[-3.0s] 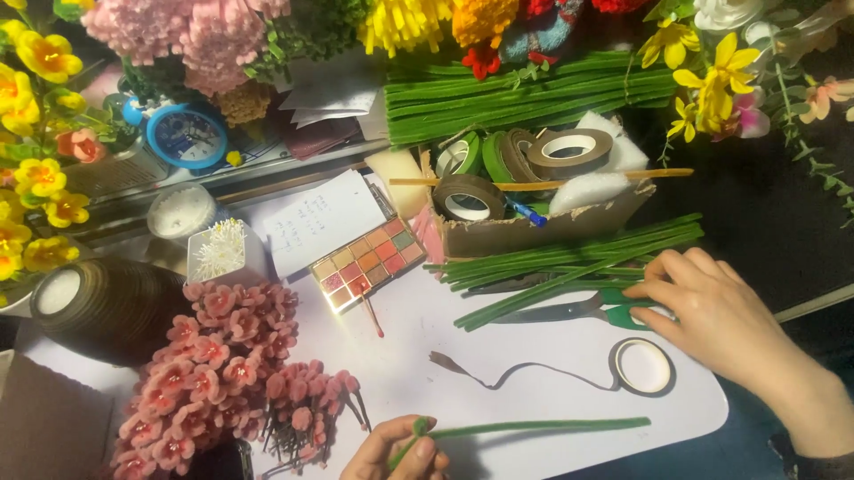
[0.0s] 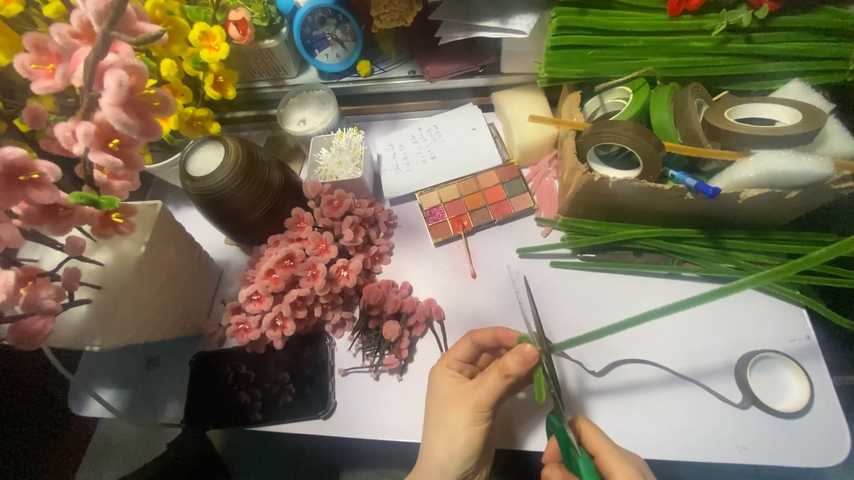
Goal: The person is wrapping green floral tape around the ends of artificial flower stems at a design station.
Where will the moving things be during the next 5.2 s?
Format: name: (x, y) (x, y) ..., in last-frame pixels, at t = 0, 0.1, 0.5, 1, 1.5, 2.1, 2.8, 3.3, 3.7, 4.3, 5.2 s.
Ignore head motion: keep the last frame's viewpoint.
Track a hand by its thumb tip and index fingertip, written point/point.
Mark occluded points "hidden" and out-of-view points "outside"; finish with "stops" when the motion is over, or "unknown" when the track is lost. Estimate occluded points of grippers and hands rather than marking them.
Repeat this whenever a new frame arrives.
green-handled scissors: hidden hidden (554, 387) (572, 389) (599, 351) (596, 330) stops
long green pipe cleaner: (701, 296) (700, 294) (630, 240) (638, 212) stops
short green pipe cleaner bud: hidden hidden hidden (546, 361) (519, 377) (580, 410) (561, 416) (568, 412) (588, 436) (547, 426) (544, 413)
left hand: (533, 353)/(520, 343) (533, 352)/(521, 343) (533, 342)/(523, 333) (538, 342)/(530, 336) (524, 362)/(508, 347) (571, 430)/(528, 393) (576, 419)/(542, 407) (577, 415)/(538, 404) (576, 440)/(547, 393) (570, 431)/(517, 400) (564, 412)/(496, 410)

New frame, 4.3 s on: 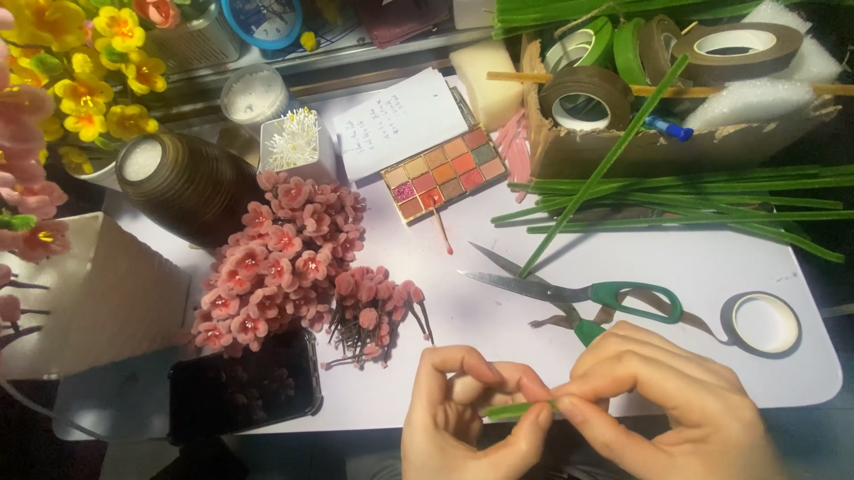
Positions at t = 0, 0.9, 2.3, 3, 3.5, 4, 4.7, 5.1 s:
short green pipe cleaner bud: (523, 409) (521, 394) (574, 381) (568, 359) (564, 363) (573, 376) (550, 384) (580, 365)
left hand: (550, 410)/(492, 383) (543, 390)/(472, 396) (557, 388)/(508, 374) (555, 364)/(496, 365) (553, 365)/(506, 366) (565, 378)/(530, 358) (567, 378)/(496, 377) (563, 375)/(505, 360)
right hand: (559, 394)/(575, 408) (563, 379)/(575, 398) (575, 395)/(574, 382) (593, 355)/(567, 343) (586, 350)/(571, 362) (590, 366)/(584, 379) (584, 367)/(580, 391) (590, 373)/(572, 368)

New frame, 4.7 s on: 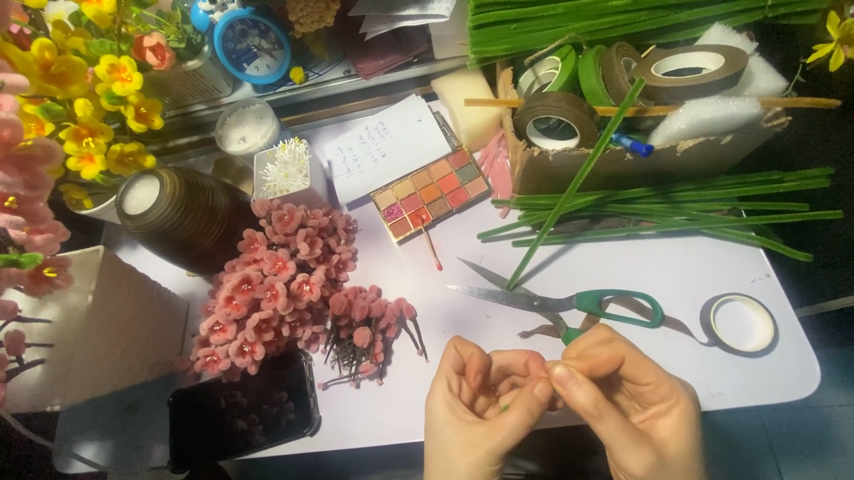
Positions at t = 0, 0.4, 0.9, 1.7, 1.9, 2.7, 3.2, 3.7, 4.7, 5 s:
short green pipe cleaner bud: (531, 392) (560, 372) (568, 378) (551, 363) (545, 360) (564, 376) (515, 345) (509, 333) (464, 311) (463, 311)
left hand: (547, 385)/(482, 388) (544, 383)/(491, 372) (552, 377)/(499, 378) (544, 372)/(542, 368) (536, 370)/(536, 373) (545, 384)/(551, 383) (514, 362)/(515, 361) (501, 364)/(507, 366) (477, 334)/(456, 343) (481, 337)/(464, 347)
right hand: (560, 373)/(558, 396) (568, 380)/(552, 376) (589, 367)/(573, 369) (565, 366)/(563, 371) (563, 360)/(538, 354) (574, 378)/(553, 371) (518, 322)/(518, 336) (497, 341)/(509, 352) (560, 320)/(547, 299) (590, 186)/(609, 188)

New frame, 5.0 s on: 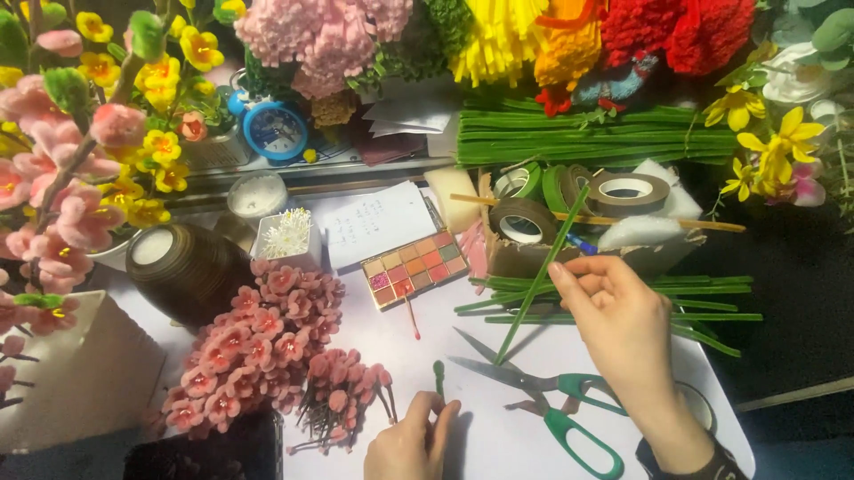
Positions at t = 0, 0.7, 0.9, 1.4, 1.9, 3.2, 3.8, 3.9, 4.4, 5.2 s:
long green pipe cleaner: (543, 273) (554, 346) (524, 405) (515, 407) (491, 448) (476, 451) (499, 412) (495, 406) (448, 456) (524, 453)
left hand: (454, 406)/(437, 416) (504, 444)/(521, 444) (495, 453)/(517, 433) (465, 448)/(483, 432) (483, 425)/(491, 412) (503, 430)/(509, 421) (499, 421)/(500, 418) (496, 419)/(496, 415) (495, 401)/(489, 402) (513, 460)/(507, 461)
right hand: (552, 276)/(567, 278) (540, 388)/(531, 369) (534, 384)/(530, 390) (517, 413)/(520, 413) (483, 467)/(491, 468) (514, 417)/(516, 437) (502, 408)/(509, 418) (501, 401)/(502, 412) (500, 381)/(498, 392) (528, 449)/(541, 462)

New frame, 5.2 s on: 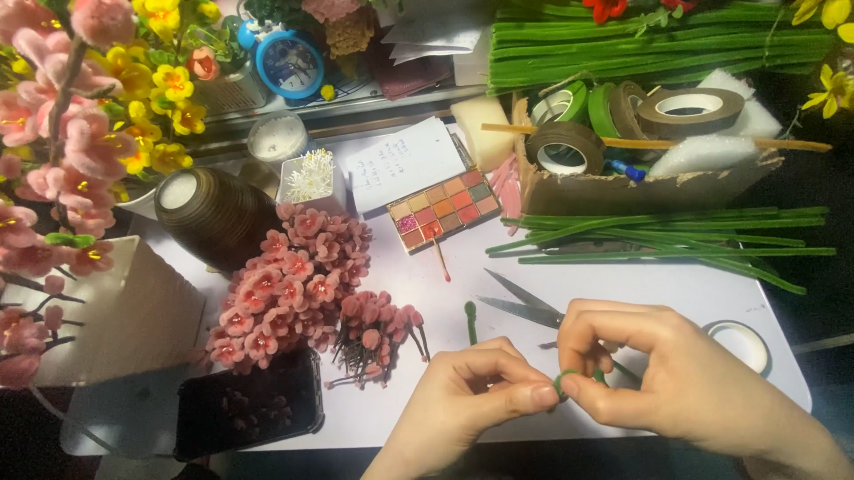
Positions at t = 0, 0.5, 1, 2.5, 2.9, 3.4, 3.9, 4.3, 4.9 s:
long green pipe cleaner: (560, 387) (547, 395) (516, 380) (531, 410) (533, 413) (534, 393) (555, 365) (572, 396) (633, 325)
left hand: (549, 392)/(543, 394) (546, 390)/(545, 400) (552, 389)/(544, 382) (569, 419)/(564, 415) (570, 422)/(569, 419) (568, 394)/(561, 393) (554, 372)/(548, 363) (571, 403)/(562, 394) (568, 389)/(567, 383)
right hand: (565, 383)/(580, 395) (561, 372)/(576, 389) (558, 367)/(570, 385) (578, 418)/(573, 403) (580, 424)/(582, 405) (574, 386)/(600, 400) (542, 416)/(537, 369) (589, 404)/(582, 394) (604, 369)/(608, 350)

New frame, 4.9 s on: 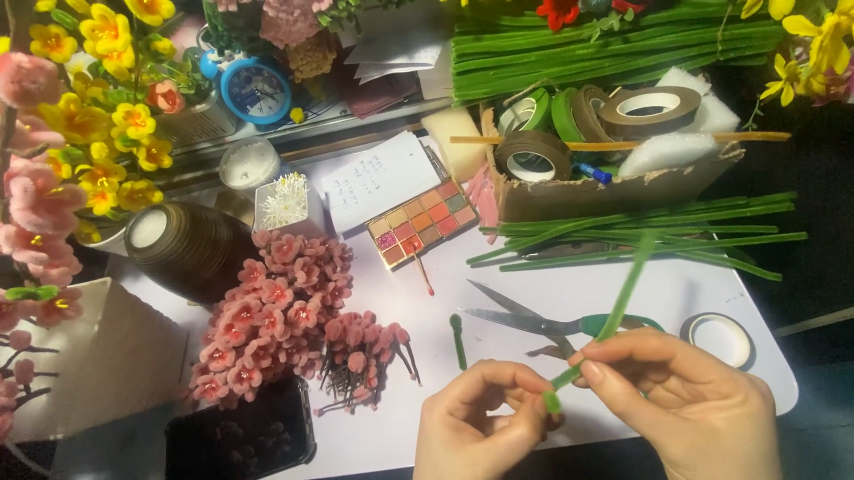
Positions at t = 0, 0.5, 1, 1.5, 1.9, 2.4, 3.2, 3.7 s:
long green pipe cleaner: (607, 331) (618, 315) (646, 349) (646, 359) (545, 421) (546, 429) (569, 440) (563, 447)
left hand: (548, 400)/(547, 395) (544, 379)/(531, 378) (539, 369)/(537, 376) (544, 368)/(538, 365) (550, 371)/(541, 370) (562, 412)/(543, 375) (562, 417)/(545, 384) (554, 422)/(554, 393)
right hand: (583, 377)/(584, 358) (569, 371)/(575, 356) (552, 368)/(565, 381) (587, 380)/(588, 353) (551, 380)/(547, 353) (564, 395)/(565, 373) (571, 405)/(563, 384) (566, 420)/(562, 402)

